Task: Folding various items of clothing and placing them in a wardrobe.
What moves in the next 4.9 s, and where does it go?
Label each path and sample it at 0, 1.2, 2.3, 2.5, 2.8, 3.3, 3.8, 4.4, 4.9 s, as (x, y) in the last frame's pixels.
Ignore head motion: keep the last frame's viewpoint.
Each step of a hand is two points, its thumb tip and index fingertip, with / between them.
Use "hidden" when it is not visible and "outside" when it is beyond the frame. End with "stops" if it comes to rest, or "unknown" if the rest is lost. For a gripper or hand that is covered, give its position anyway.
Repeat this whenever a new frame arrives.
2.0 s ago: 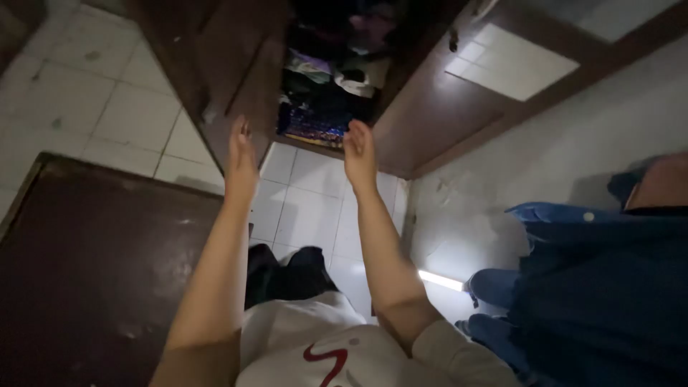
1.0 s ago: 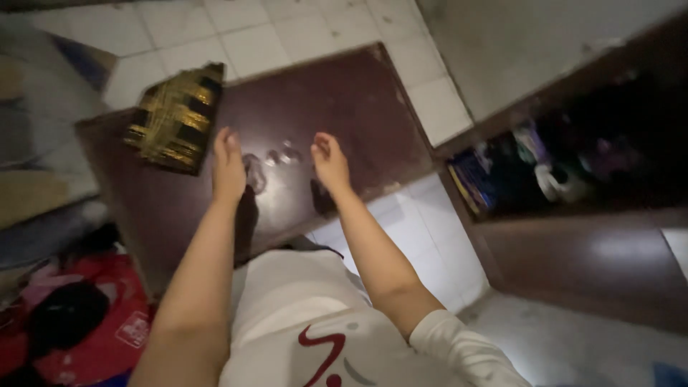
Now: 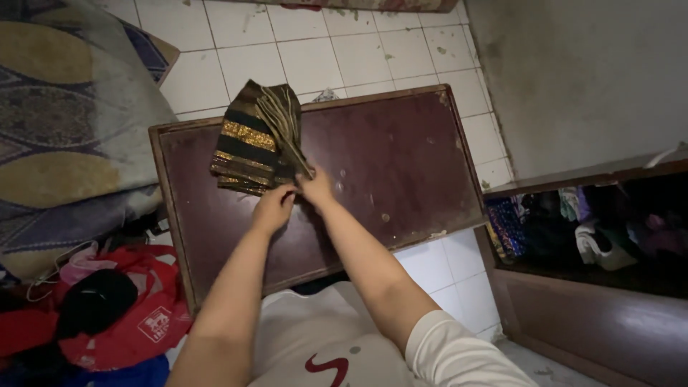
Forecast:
black and gold striped cloth: (259, 138) (322, 172) (370, 167) (367, 166) (343, 175) (325, 181) (313, 189) (318, 171) (325, 165)
left hand: (294, 197)/(295, 187) (289, 186)/(279, 183) (295, 203)/(277, 198) (298, 197)/(282, 183) (373, 195)/(364, 185) (327, 175)/(323, 174) (199, 218)/(170, 230) (266, 194)/(247, 190) (328, 139)/(316, 117)
right hand: (296, 174)/(303, 164) (361, 195)/(362, 191) (455, 185)/(476, 185) (453, 182)/(460, 186) (407, 174)/(414, 174) (422, 175)/(425, 172) (441, 175)/(465, 157) (373, 170)/(377, 149) (379, 199)/(401, 202)

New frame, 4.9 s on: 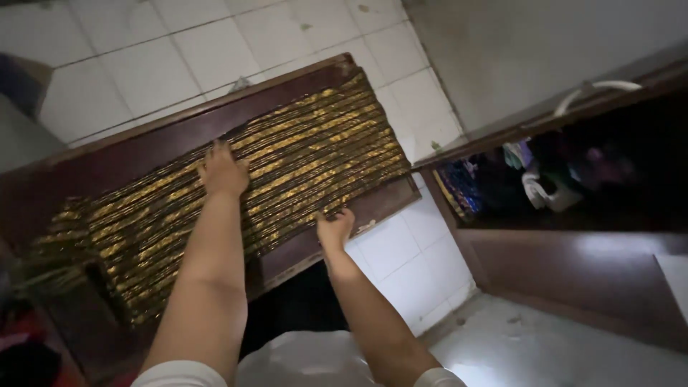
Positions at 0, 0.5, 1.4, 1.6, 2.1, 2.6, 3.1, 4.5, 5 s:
black and gold striped cloth: (247, 193) (261, 209) (302, 162) (296, 158) (316, 144) (322, 156) (318, 152) (256, 190) (249, 188)
left hand: (245, 162)/(225, 141) (268, 176)/(269, 168) (262, 91)/(260, 92) (270, 158)/(268, 130) (252, 80)/(219, 48) (315, 115)/(278, 40) (327, 101)/(332, 82) (211, 244)/(165, 218) (155, 251)/(109, 243)
right hand: (319, 211)/(344, 208) (335, 180)/(331, 179) (379, 114)/(376, 101) (361, 140)/(363, 119) (409, 87)/(414, 65) (367, 108)/(364, 87) (327, 166)/(328, 145) (360, 177)/(374, 168) (351, 184)/(366, 181)

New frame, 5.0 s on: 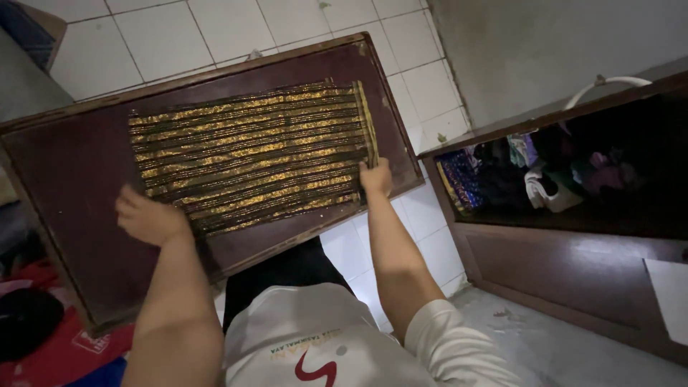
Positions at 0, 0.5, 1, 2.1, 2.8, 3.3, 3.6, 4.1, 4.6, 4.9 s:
black and gold striped cloth: (256, 157) (246, 162) (274, 146) (341, 105) (316, 137) (313, 109) (305, 98) (325, 85) (310, 100) (297, 83)
left hand: (162, 206)/(119, 192) (295, 198)/(293, 174) (251, 150)/(242, 132) (289, 79)/(297, 65) (282, 100)/(267, 63) (267, 79)/(261, 55) (260, 78)/(242, 48) (254, 61)/outside (245, 61)/(206, 1) (233, 64)/(203, 22)
right hand: (356, 162)/(371, 161) (334, 175)/(344, 169) (368, 169)/(379, 173) (396, 132)/(404, 120) (388, 111)/(398, 100) (384, 92)/(392, 89) (375, 99)/(379, 90) (437, 63)/(425, 65) (381, 70)/(398, 55) (379, 74)/(386, 68)

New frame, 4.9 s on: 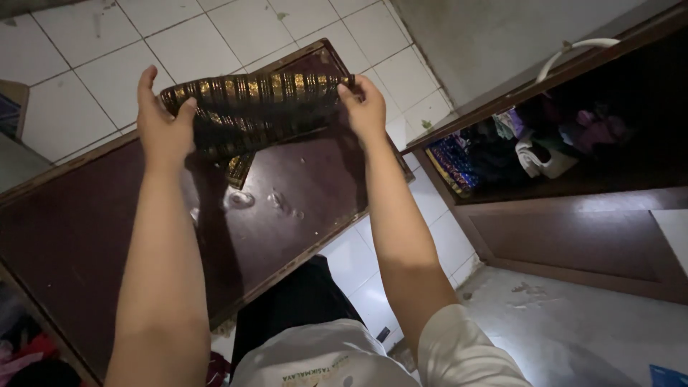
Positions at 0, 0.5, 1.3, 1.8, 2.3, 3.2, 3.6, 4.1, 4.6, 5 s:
black and gold striped cloth: (260, 113) (275, 83) (259, 135) (260, 147) (231, 152) (171, 198) (156, 221) (151, 233) (180, 221) (158, 227)
left hand: (192, 108)/(154, 72) (179, 48)/outside (210, 183)/(195, 175) (225, 176)/(203, 162) (186, 185)/(179, 181) (96, 249)/(64, 250) (205, 175)/(221, 173) (256, 173)/(259, 165) (251, 192)/(228, 178) (227, 174)/(221, 168)
right hand: (340, 87)/(346, 81) (368, 37)/(382, 20) (318, 152)/(334, 156) (299, 119)/(307, 110) (235, 200)/(226, 183) (307, 123)/(316, 117) (228, 180)/(229, 172) (235, 161)/(244, 154) (314, 146)/(334, 135) (268, 160)/(276, 159)

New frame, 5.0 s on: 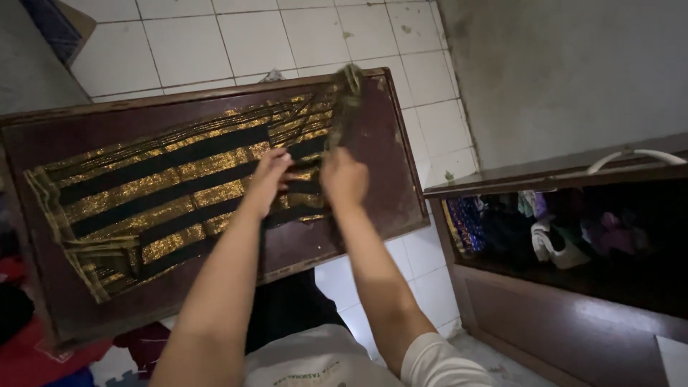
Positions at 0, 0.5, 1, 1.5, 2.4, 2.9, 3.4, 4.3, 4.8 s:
black and gold striped cloth: (204, 183) (183, 177) (218, 178) (218, 180) (196, 173) (211, 177) (269, 185) (257, 184) (251, 203)
left hand: (283, 156)/(277, 148) (214, 149)/(245, 157) (162, 157)/(171, 158) (156, 162)/(154, 152) (199, 163)/(182, 178) (183, 154)/(170, 141) (231, 170)/(227, 154) (214, 208)/(188, 190) (184, 254)/(179, 263)
right hand: (326, 156)/(333, 157) (251, 160)/(258, 141) (367, 136)/(369, 136) (368, 147)/(369, 142) (253, 165)/(252, 155) (311, 162)/(320, 157) (375, 161)/(384, 148) (231, 218)/(233, 217) (216, 255)/(211, 251)

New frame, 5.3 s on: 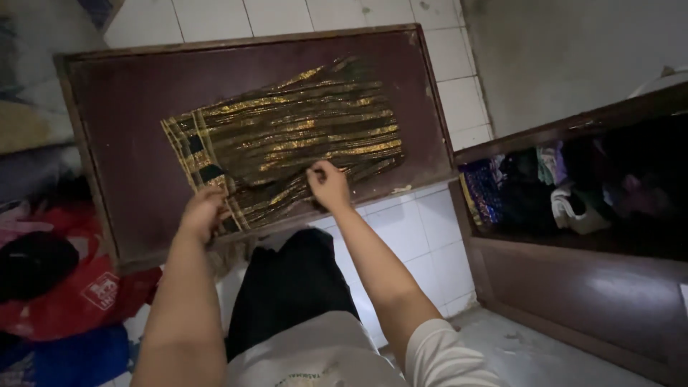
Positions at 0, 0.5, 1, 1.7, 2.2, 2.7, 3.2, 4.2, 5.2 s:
black and gold striped cloth: (285, 142) (293, 142) (285, 154) (279, 153) (290, 159) (288, 161) (295, 140) (495, 46) (392, 83)
left hand: (229, 202)/(219, 187) (238, 175)/(240, 175) (227, 136)/(202, 146) (196, 163)/(173, 163) (211, 188)/(187, 180) (217, 155)/(204, 145) (327, 74)/(306, 46) outside outside
right hand: (306, 169)/(309, 168) (294, 185)/(302, 199) (360, 93)/(381, 82) (364, 121)/(376, 110) (264, 201)/(259, 193) (368, 145)/(370, 140) (370, 151)/(381, 151) (627, 48)/(644, 36) (506, 12)/(516, 6)

